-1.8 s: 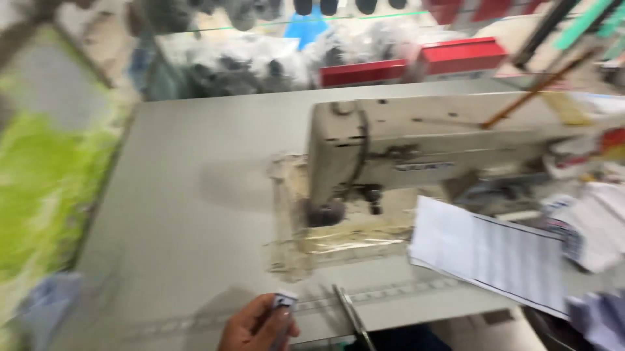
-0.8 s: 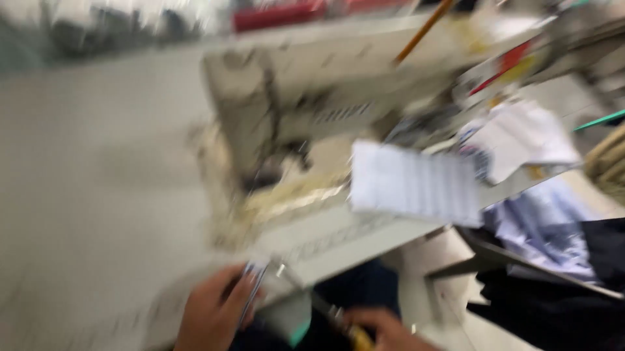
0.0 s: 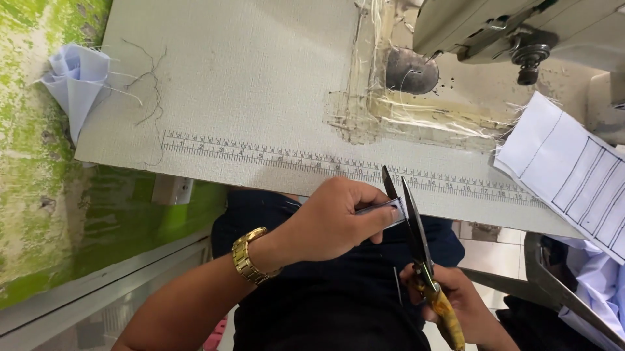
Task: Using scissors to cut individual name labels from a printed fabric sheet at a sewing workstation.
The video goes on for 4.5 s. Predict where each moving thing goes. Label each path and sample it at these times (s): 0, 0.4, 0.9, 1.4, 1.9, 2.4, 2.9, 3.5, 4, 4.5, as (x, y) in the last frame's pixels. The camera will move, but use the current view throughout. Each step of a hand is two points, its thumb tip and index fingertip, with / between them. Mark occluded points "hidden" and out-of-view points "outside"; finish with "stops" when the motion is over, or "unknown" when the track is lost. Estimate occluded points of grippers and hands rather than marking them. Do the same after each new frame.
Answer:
white embroidered name label: (389, 212) (393, 212) (403, 213) (371, 198) (366, 193) (357, 191) (363, 192) (363, 188) (353, 183) (358, 189)
scissors with yellow wrapped handles: (423, 268) (424, 263) (476, 246) (392, 280) (399, 274) (413, 272) (430, 264) (422, 265) (411, 275) (413, 261)
left hand: (397, 212)/(378, 240) (402, 213)/(385, 240) (401, 204)/(415, 209) (347, 154)/(403, 161) (359, 156)/(398, 155) (347, 148)/(379, 136) (352, 146)/(389, 135) (346, 139)/(386, 126) (336, 141)/(373, 123) (340, 150)/(376, 128)
right hand: (422, 311)/(402, 275) (416, 305)/(404, 276) (443, 287)/(433, 257) (375, 321)/(384, 284) (384, 308)/(400, 277) (409, 288)/(425, 261) (412, 294)/(427, 269) (406, 288)/(423, 266) (402, 290)/(416, 264) (406, 284)/(417, 261)

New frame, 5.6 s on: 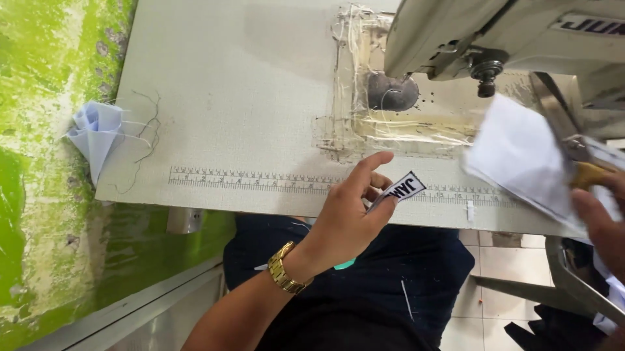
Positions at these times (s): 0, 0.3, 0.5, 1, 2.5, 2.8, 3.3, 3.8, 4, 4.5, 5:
white embroidered name label: (394, 193) (390, 193) (411, 202) (437, 167) (353, 165) (358, 167) (356, 163) (384, 157) (379, 159) (392, 164) (383, 140)
left hand: (391, 199)/(387, 152) (391, 181)/(388, 143) (407, 188)/(414, 152) (363, 214)/(366, 203) (355, 179)/(356, 152) (357, 189)/(357, 140) (355, 186)/(347, 134) (292, 282)/(314, 282) (259, 278)/(251, 282) (340, 77)/(344, 92) (371, 153)/(379, 143)
right hand: (558, 187)/(577, 174) (568, 182)/(592, 174) (452, 196)/(457, 173) (468, 170)/(462, 180) (547, 206)/(564, 177) (365, 150)/(363, 161) (364, 156)/(371, 183) (394, 147)/(397, 178) (390, 152)/(392, 183) (402, 155)/(398, 183) (419, 139)/(403, 166)

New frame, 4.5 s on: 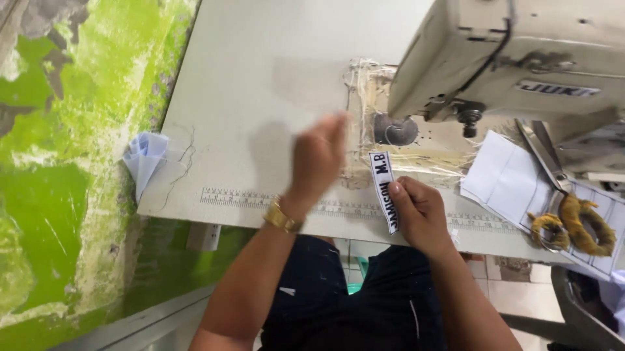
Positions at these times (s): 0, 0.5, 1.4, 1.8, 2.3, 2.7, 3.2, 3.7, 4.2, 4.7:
white embroidered name label: (386, 191) (377, 171) (352, 153) (350, 151) (346, 155) (350, 157) (345, 162) (343, 225) (337, 146) (310, 130)
scissors with yellow wrapped handles: (561, 182) (561, 182) (549, 248) (385, 233) (382, 230) (383, 230) (401, 232) (410, 194) (386, 138) (385, 238)
left hand: (343, 121)/(346, 132) (367, 181)/(374, 173) (358, 173)/(357, 145) (355, 173)/(342, 133) (351, 179)/(339, 135) (355, 183)/(343, 138) (347, 168)/(349, 149) (357, 221)/(380, 185) (340, 180)/(339, 160) (322, 160)/(322, 135)
right hand: (395, 184)/(391, 208) (409, 171)/(395, 194) (546, 306)/(556, 294) (401, 286)/(394, 255) (389, 279)/(378, 268) (378, 286)/(385, 279) (403, 290)/(403, 283) (400, 254)/(400, 225) (353, 185)/(365, 173) (395, 288)/(377, 270)

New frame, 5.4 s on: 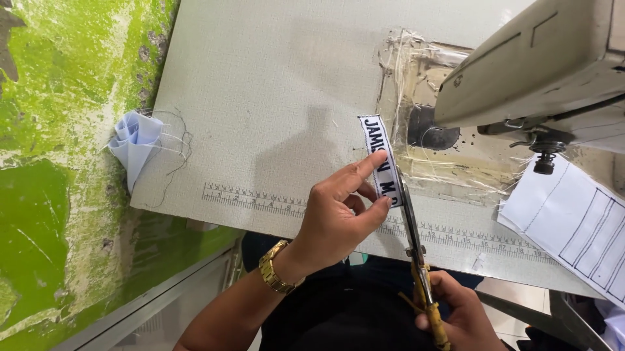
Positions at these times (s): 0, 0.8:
white embroidered name label: (381, 162) (368, 155)
scissors with yellow wrapped handles: (416, 253) (513, 255)
left hand: (388, 202)/(382, 151) (375, 186)/(373, 151)
right hand: (408, 320)/(417, 299) (507, 323)/(518, 299)

